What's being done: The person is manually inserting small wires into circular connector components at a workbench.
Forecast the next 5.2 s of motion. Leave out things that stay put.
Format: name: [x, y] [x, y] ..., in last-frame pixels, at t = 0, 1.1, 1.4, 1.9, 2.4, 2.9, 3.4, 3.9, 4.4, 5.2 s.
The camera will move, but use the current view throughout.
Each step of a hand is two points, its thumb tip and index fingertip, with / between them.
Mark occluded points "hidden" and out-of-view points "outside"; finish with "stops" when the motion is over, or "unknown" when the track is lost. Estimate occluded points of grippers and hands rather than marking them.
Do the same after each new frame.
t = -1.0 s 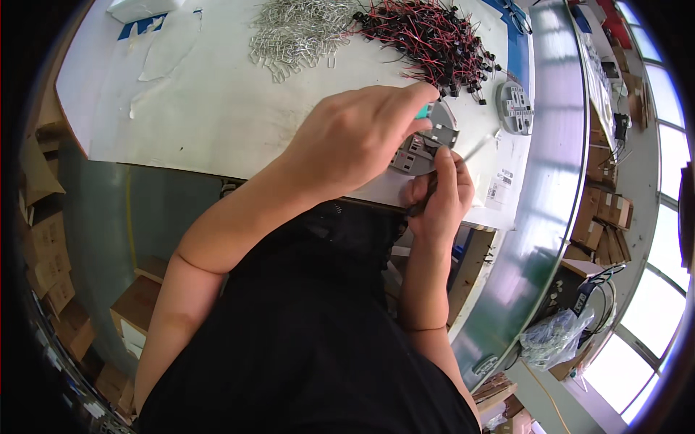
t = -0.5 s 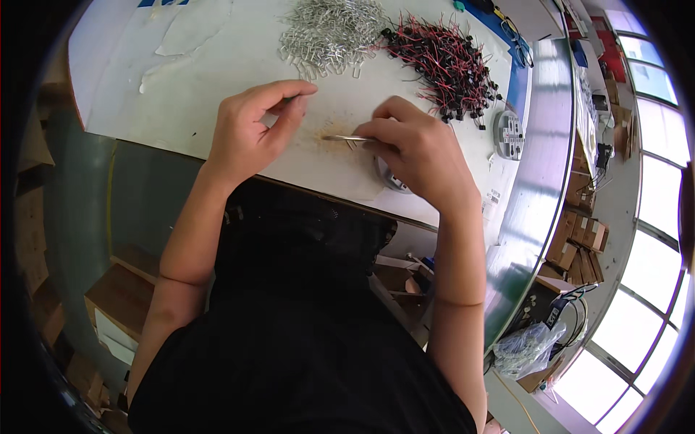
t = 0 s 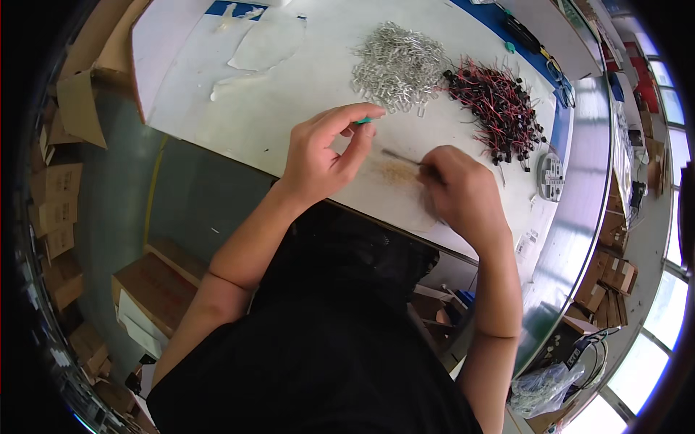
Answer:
round gray plastic housing: [430, 204] [455, 202] [453, 203] [448, 206] [448, 206] [444, 197] [439, 188] stops
metal tweezers: [408, 161] [501, 168] [490, 171] [503, 194] [493, 190] [509, 200] [479, 197] [468, 203] [433, 203] [431, 197]
small green connector block: [364, 120] [456, 166] [455, 165] [454, 166] [466, 192] [458, 198] [450, 205] [448, 201] hidden hidden
left hand: [365, 129]/[375, 114] [440, 233]/[471, 174] [439, 234]/[468, 174] [458, 183]/[460, 153] [457, 196]/[467, 182] [438, 236]/[465, 186] [416, 226]/[430, 161] [403, 222]/[433, 154] stops
right hand: [423, 178]/[427, 168] [479, 175]/[481, 178] [472, 179]/[472, 187] [488, 191]/[480, 191] [483, 188]/[476, 189] [513, 201]/[497, 191] [484, 206]/[475, 209] [446, 210]/[456, 221] stops

